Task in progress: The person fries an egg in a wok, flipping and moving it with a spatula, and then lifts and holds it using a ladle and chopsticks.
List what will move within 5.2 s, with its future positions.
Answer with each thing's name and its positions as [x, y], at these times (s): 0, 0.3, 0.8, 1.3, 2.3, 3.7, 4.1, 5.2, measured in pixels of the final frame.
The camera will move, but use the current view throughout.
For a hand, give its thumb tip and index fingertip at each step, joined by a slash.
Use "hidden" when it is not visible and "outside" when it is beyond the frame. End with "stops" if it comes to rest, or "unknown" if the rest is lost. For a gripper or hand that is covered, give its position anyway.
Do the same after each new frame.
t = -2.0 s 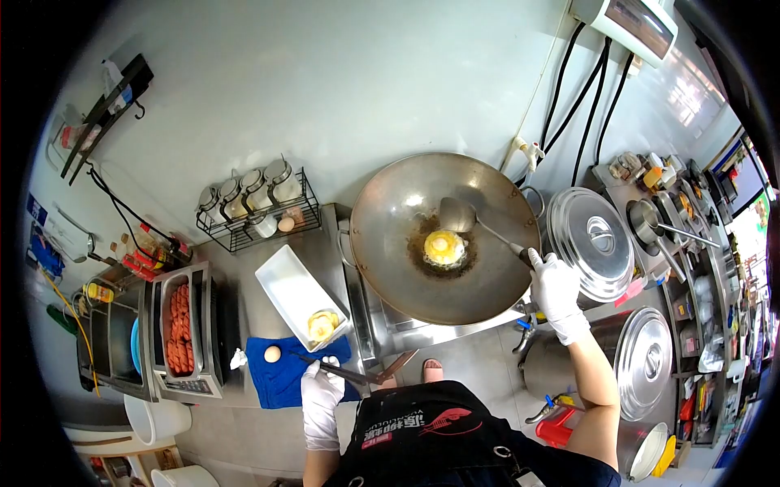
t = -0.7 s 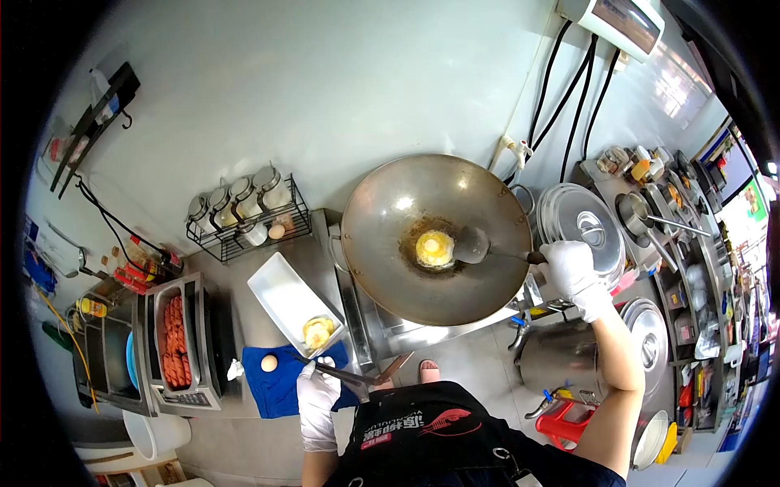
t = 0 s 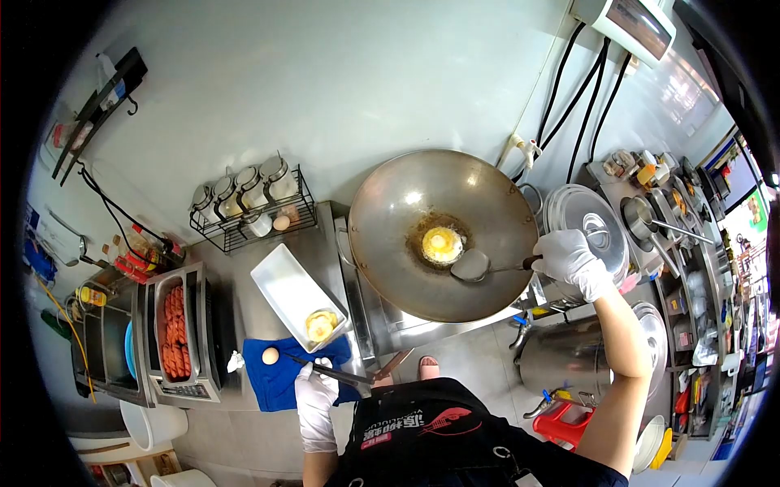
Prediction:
metal spatula with dark handle: [494, 270] [493, 271] [490, 271] [484, 246] [505, 245] [485, 251] [488, 232] [501, 261]
right hand: [539, 265]/[545, 260] [536, 265]/[544, 260] [535, 265]/[544, 260] [527, 250]/[532, 245] [549, 252]/[552, 247] [527, 254]/[534, 251] [529, 245]/[536, 243] [542, 260]/[547, 255]

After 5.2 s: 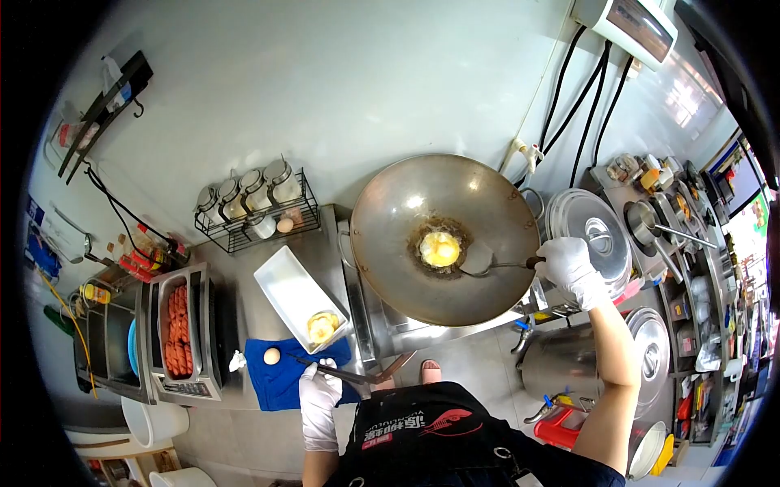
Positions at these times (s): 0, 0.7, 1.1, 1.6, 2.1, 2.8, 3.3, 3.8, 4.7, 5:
metal spatula with dark handle: [500, 265] [486, 247] [500, 238] [506, 254] [507, 260] [508, 272] [504, 276] [502, 275] [480, 270] [477, 265]
right hand: [541, 265]/[546, 260] [527, 256]/[535, 253] [542, 255]/[547, 249] [551, 266]/[556, 263] [553, 269]/[560, 269] [556, 276]/[558, 271] [553, 278]/[554, 273] [549, 275]/[555, 269] [524, 279]/[532, 274] [522, 275]/[528, 268]

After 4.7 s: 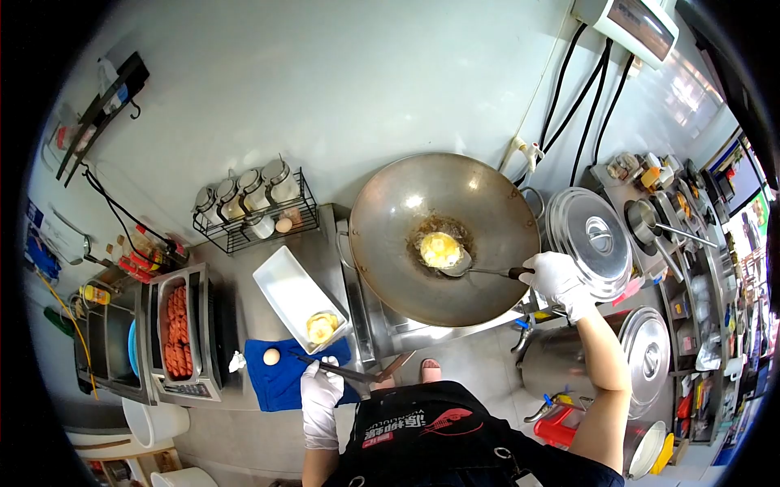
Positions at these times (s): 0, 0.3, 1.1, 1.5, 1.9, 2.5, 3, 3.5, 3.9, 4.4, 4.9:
metal spatula with dark handle: [480, 270] [476, 266] [468, 246] [439, 199] [487, 211] [491, 207] [440, 172] [426, 187] [480, 203] [510, 229] [509, 244]
fried egg: [440, 250] [436, 246] [432, 238] [413, 223] [447, 251] [440, 243] stops
dark chopsticks: [336, 370] [336, 369] [329, 374] [330, 385] [339, 379] [335, 368] [334, 372] [324, 382] [339, 377] [334, 367] [330, 373]
left hand: [316, 360]/[322, 360] [316, 359]/[323, 359] [306, 366]/[312, 366] [308, 373]/[313, 373] [311, 360]/[317, 360] [316, 352]/[321, 352] [312, 356]/[316, 357] [302, 371]/[307, 372] [309, 357]/[316, 356] [309, 351]/[315, 348] [308, 365]/[314, 364]
right hand: [525, 280]/[532, 274] [522, 275]/[528, 268] [516, 242]/[522, 238] [472, 163]/[481, 157] [544, 225]/[553, 219] [549, 253]/[558, 245] [501, 180]/[499, 177] [478, 182]/[477, 180] [539, 228]/[544, 223] [559, 289]/[568, 274] [548, 307]/[558, 291]

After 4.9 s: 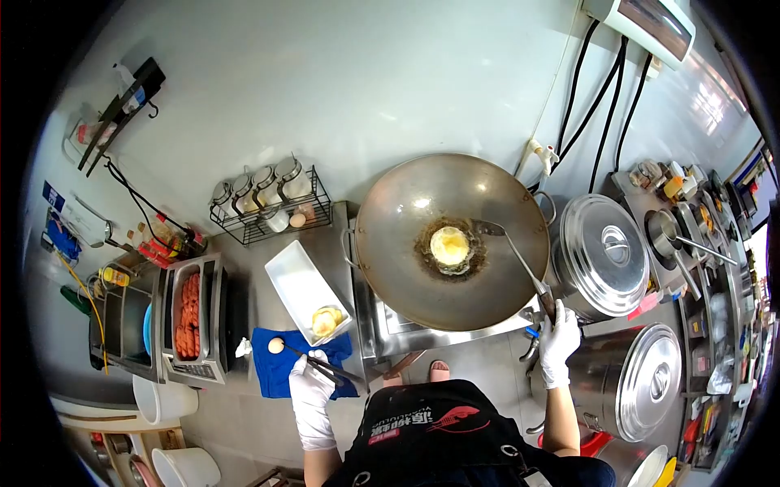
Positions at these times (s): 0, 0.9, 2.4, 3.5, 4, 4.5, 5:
metal spatula with dark handle: [513, 250] [519, 248] [477, 247] [479, 250] [479, 243] [491, 247] [491, 246]
dark chopsticks: [323, 365] [349, 365] [299, 373] [303, 372] [305, 368] stops
left hand: [303, 355]/[309, 355] [320, 350]/[326, 348] [282, 362]/[285, 362] [286, 362]/[289, 362] [288, 358]/[291, 358] stops
right hand: [550, 318]/[561, 302] [556, 313]/[565, 291] [503, 291]/[512, 277] [503, 290]/[512, 280] [509, 296]/[516, 279] [519, 296]/[527, 279] [513, 295]/[521, 281]

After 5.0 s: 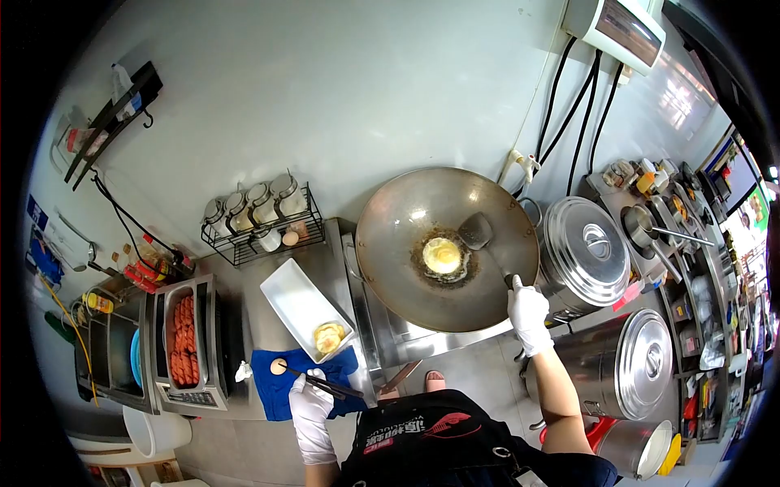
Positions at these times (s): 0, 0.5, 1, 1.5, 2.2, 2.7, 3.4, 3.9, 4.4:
metal spatula with dark handle: [489, 250] [482, 252] [487, 242] [480, 254] [490, 259] [502, 253] [511, 265] [506, 270] [506, 272]
right hand: [513, 293]/[519, 279] [511, 290]/[518, 278] [518, 289]/[523, 273] [506, 295]/[512, 282] [521, 298]/[529, 285] [536, 305]/[546, 284] [549, 310]/[558, 296] stops

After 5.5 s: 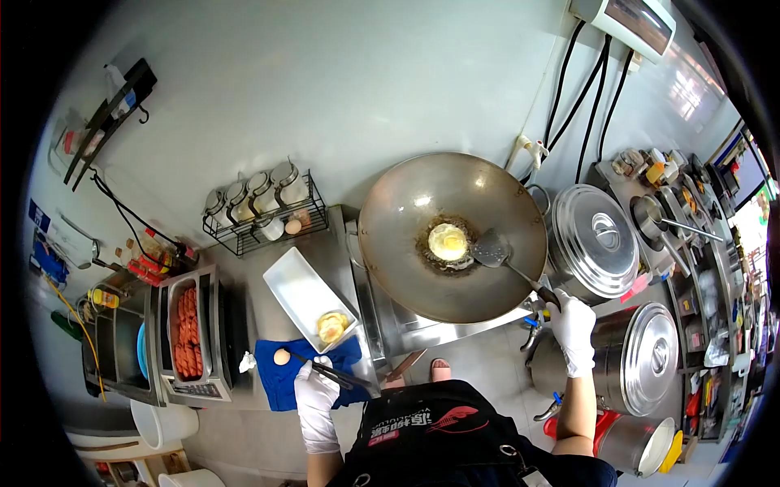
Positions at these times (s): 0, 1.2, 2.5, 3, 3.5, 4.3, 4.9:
metal spatula with dark handle: [511, 267] hidden [514, 263] [498, 261] [492, 240] [514, 248] [502, 264]

